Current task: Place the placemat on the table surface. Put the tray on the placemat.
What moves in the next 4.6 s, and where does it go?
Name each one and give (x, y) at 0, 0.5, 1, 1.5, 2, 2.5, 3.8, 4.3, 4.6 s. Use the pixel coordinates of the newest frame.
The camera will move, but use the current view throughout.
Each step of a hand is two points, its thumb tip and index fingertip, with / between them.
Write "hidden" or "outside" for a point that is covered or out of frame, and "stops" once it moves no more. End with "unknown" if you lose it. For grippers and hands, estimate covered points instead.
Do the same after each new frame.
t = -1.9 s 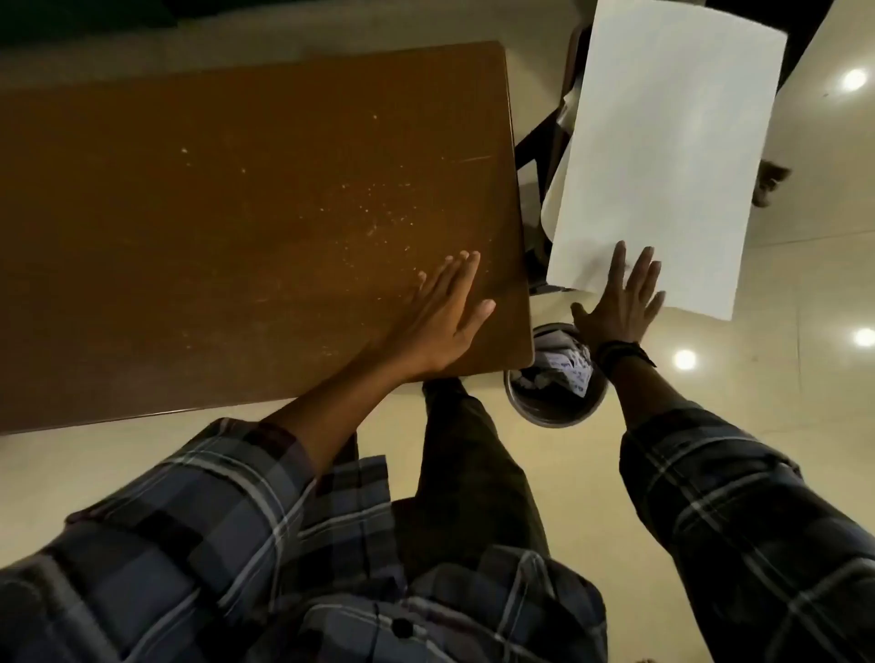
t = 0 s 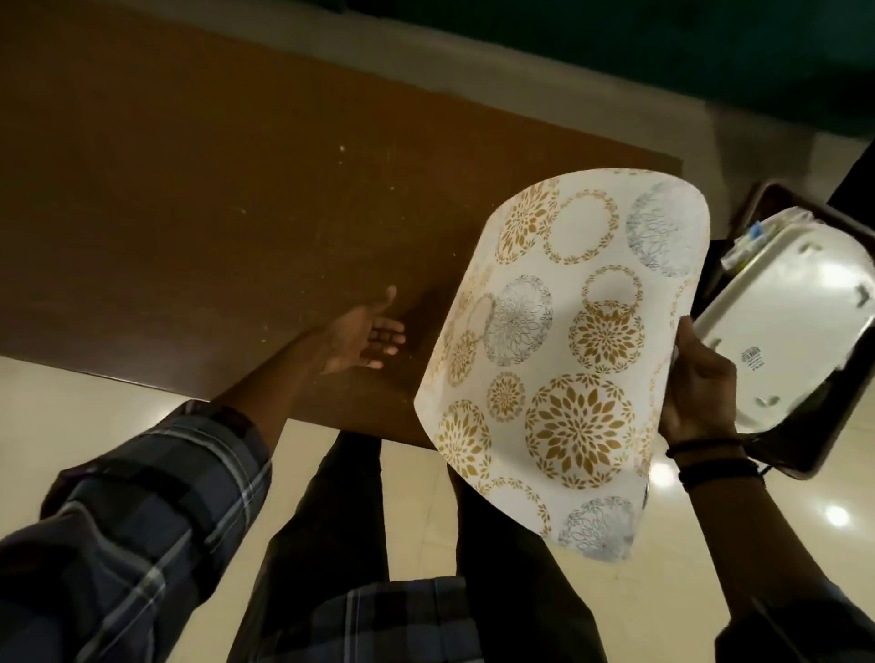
white floral placemat: (561, 342) (457, 311) (382, 289) (348, 270) (350, 266) (355, 201) stops
leaf-patterned serving tray: (790, 321) (790, 321) (790, 321) (790, 321) (790, 321) (790, 321) (810, 331) (680, 320) (604, 315)

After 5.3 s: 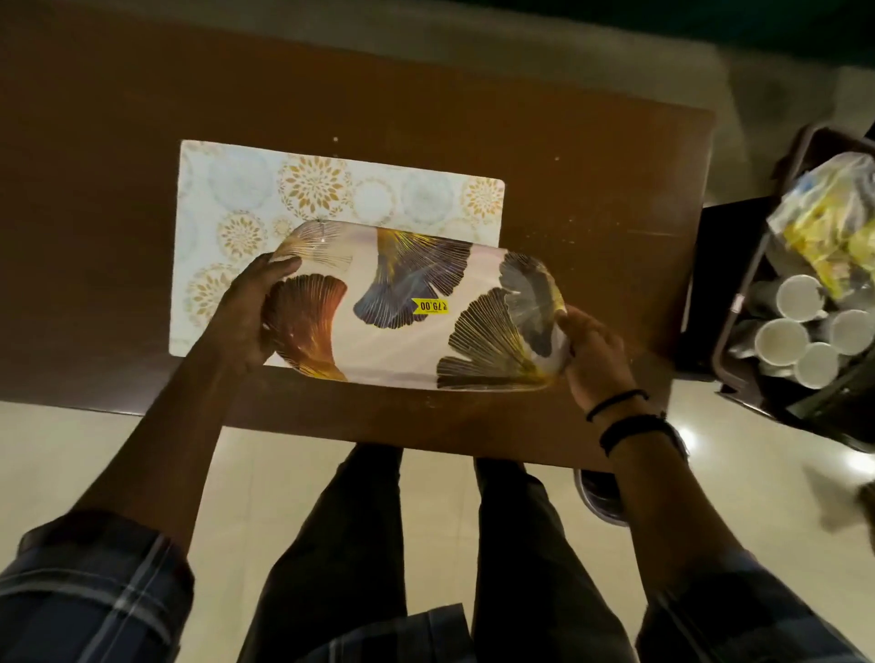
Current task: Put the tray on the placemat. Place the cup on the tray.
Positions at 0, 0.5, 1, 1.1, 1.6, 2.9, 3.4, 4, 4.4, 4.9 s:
leaf-patterned serving tray: (414, 306) (344, 286) (339, 272) (341, 273) (342, 270) stops
small white cup: (793, 298) (793, 298) (793, 298) (793, 298) (793, 298) (793, 298) (813, 312) (619, 287) (411, 297) (307, 300)
small white cup: (775, 342) (775, 342) (775, 342) (775, 342) (775, 342) (775, 342) (786, 351) (696, 341) (505, 310) (365, 307)
left hand: (301, 263)/(310, 253) (224, 261)/(218, 263) (220, 253)/(206, 228) (219, 256)/(202, 228) (270, 258)/(217, 218) (776, 320)/(826, 287) (803, 305)/(852, 299) (628, 319)/(632, 256) (430, 321)/(407, 265) (329, 321)/(302, 280)
right hand: (556, 318)/(544, 322) (462, 291)/(466, 285) (447, 287)/(460, 279) (447, 292)/(459, 284) (456, 296)/(489, 273) (767, 344)/(820, 336) (761, 348)/(800, 345) (661, 341)/(713, 325) (473, 329)/(519, 288) (352, 328)/(376, 286)

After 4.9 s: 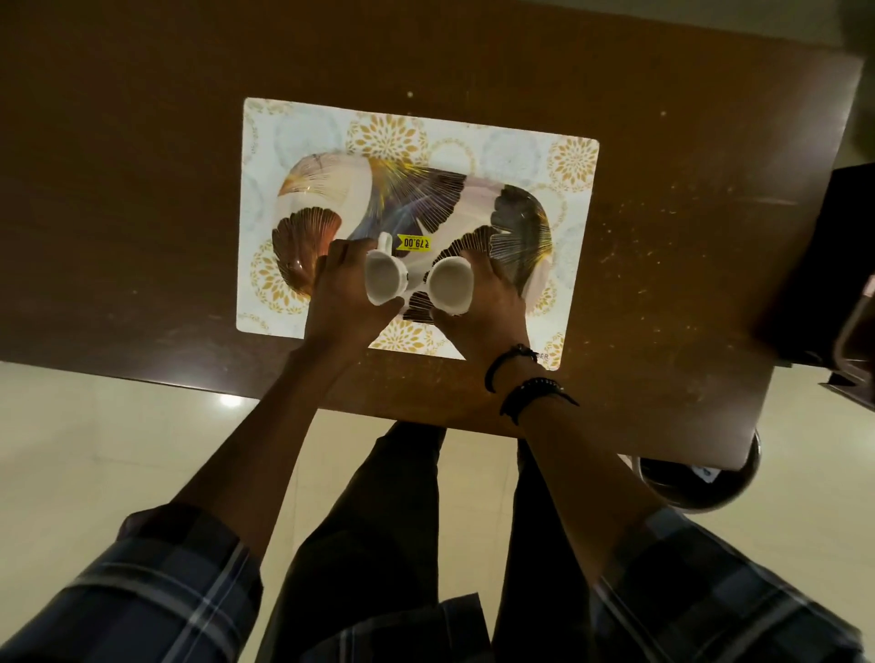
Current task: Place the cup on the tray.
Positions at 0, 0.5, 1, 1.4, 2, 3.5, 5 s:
small white cup: outside outside outside outside outside outside (389, 218)
small white cup: outside outside outside outside outside outside (447, 237)
left hand: (407, 299)/(377, 254) (375, 311)/(390, 255) (369, 317)/(386, 247) (376, 328)/(398, 249) (649, 330)/(689, 259) outside (368, 244)/(400, 190)
right hand: (432, 307)/(457, 261) (431, 312)/(448, 261) (435, 316)/(451, 262) (422, 319)/(453, 256) (723, 311)/(806, 276) outside (459, 240)/(456, 208)

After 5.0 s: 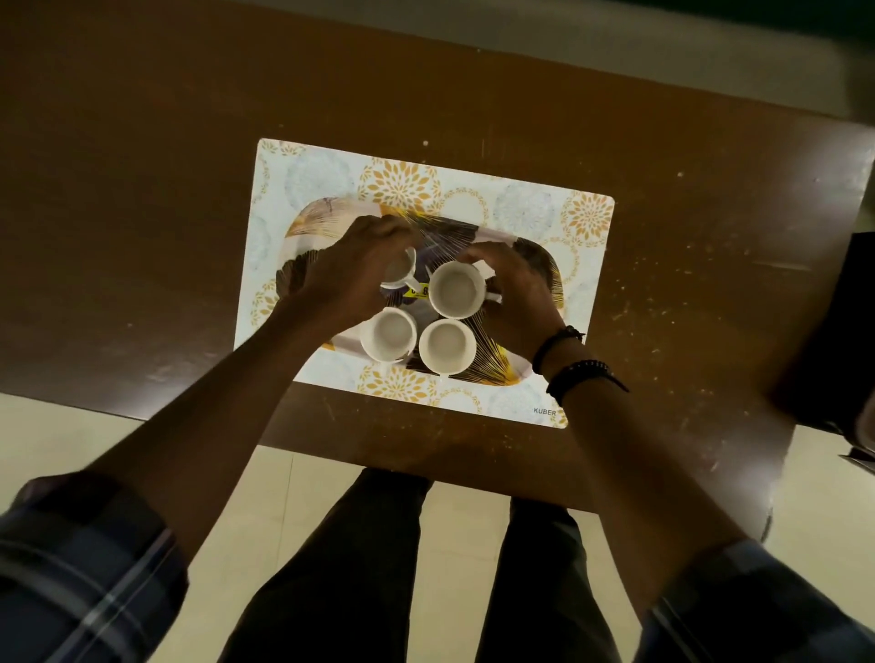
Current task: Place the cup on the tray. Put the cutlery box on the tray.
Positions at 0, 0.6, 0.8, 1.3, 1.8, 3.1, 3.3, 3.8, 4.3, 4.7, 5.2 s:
small white cup: (398, 268) (387, 277) (383, 283) (385, 287) (403, 282) stops
steel smiley-face holder (cutlery box): hidden hidden hidden hidden hidden outside outside outside (697, 364) (576, 326) (442, 227)
left hand: (374, 294)/(412, 241) (381, 311)/(391, 246) (371, 320)/(384, 250) (374, 265)/(352, 267) (377, 281)/(365, 296) (826, 420)/(837, 373) (811, 418)/(816, 377) (806, 415)/(797, 377) (743, 344)/(703, 304) (576, 340)/(560, 299) (406, 236)/(403, 196)
right hand: (470, 296)/(468, 261) (462, 288)/(459, 263) (465, 296)/(464, 264) (481, 320)/(478, 259) (476, 323)/(482, 261) outside outside outside (819, 400)/(742, 373) (628, 363)/(634, 320) (473, 245)/(478, 205)

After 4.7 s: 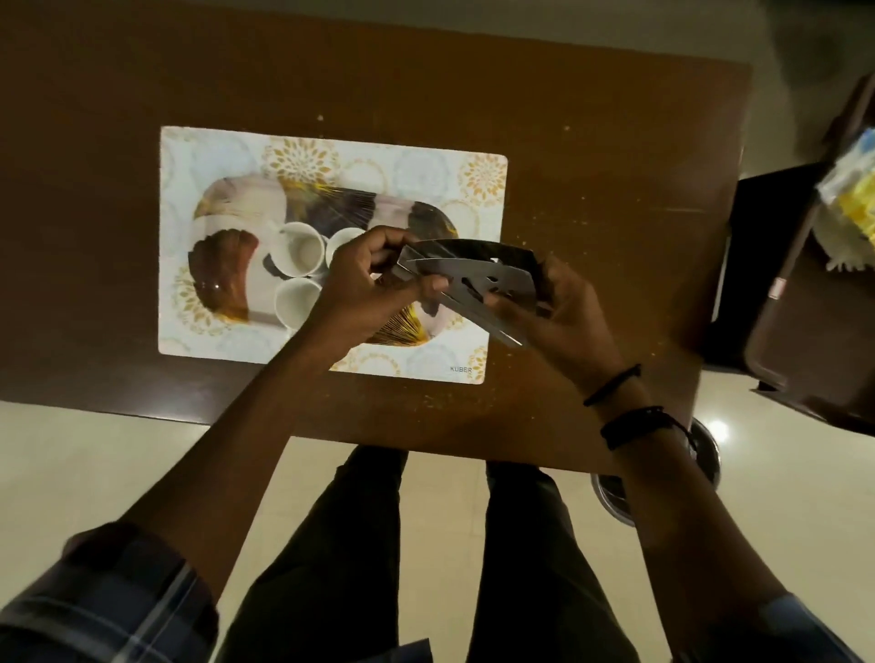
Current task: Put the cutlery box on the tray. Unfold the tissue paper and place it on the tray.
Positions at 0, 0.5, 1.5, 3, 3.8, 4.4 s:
steel smiley-face holder (cutlery box): (472, 280) (345, 198) (317, 212) (317, 212) hidden hidden
bunch of white tissue papers: (842, 243) (842, 243) (842, 243) (855, 229) (280, 296) outside
left hand: (442, 283)/(424, 246) (285, 201)/(280, 164) (402, 208)/(409, 164) (696, 281)/(702, 249) (120, 313)/(317, 310) outside
right hand: (492, 301)/(501, 262) (346, 204)/(351, 167) (527, 212)/(570, 175) (870, 246)/(862, 246) (298, 400)/(291, 359) outside/(55, 299)

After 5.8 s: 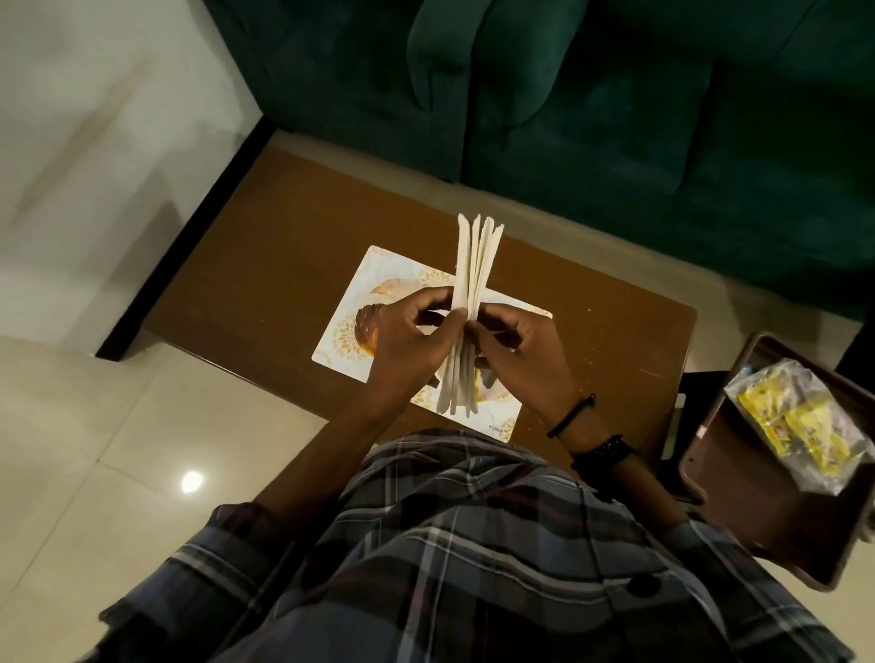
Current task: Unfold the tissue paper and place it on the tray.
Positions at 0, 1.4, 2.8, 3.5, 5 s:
bunch of white tissue papers: (468, 312) (474, 325) (483, 317) (480, 325) (462, 274)
left hand: (464, 307)/(464, 288) (470, 308)/(466, 296) (481, 321)/(465, 283) (477, 315)/(478, 295) (426, 249)/(428, 255)
right hand: (472, 322)/(462, 306) (485, 332)/(479, 315) (487, 333)/(490, 305) (494, 328)/(487, 314) (479, 280)/(471, 306)

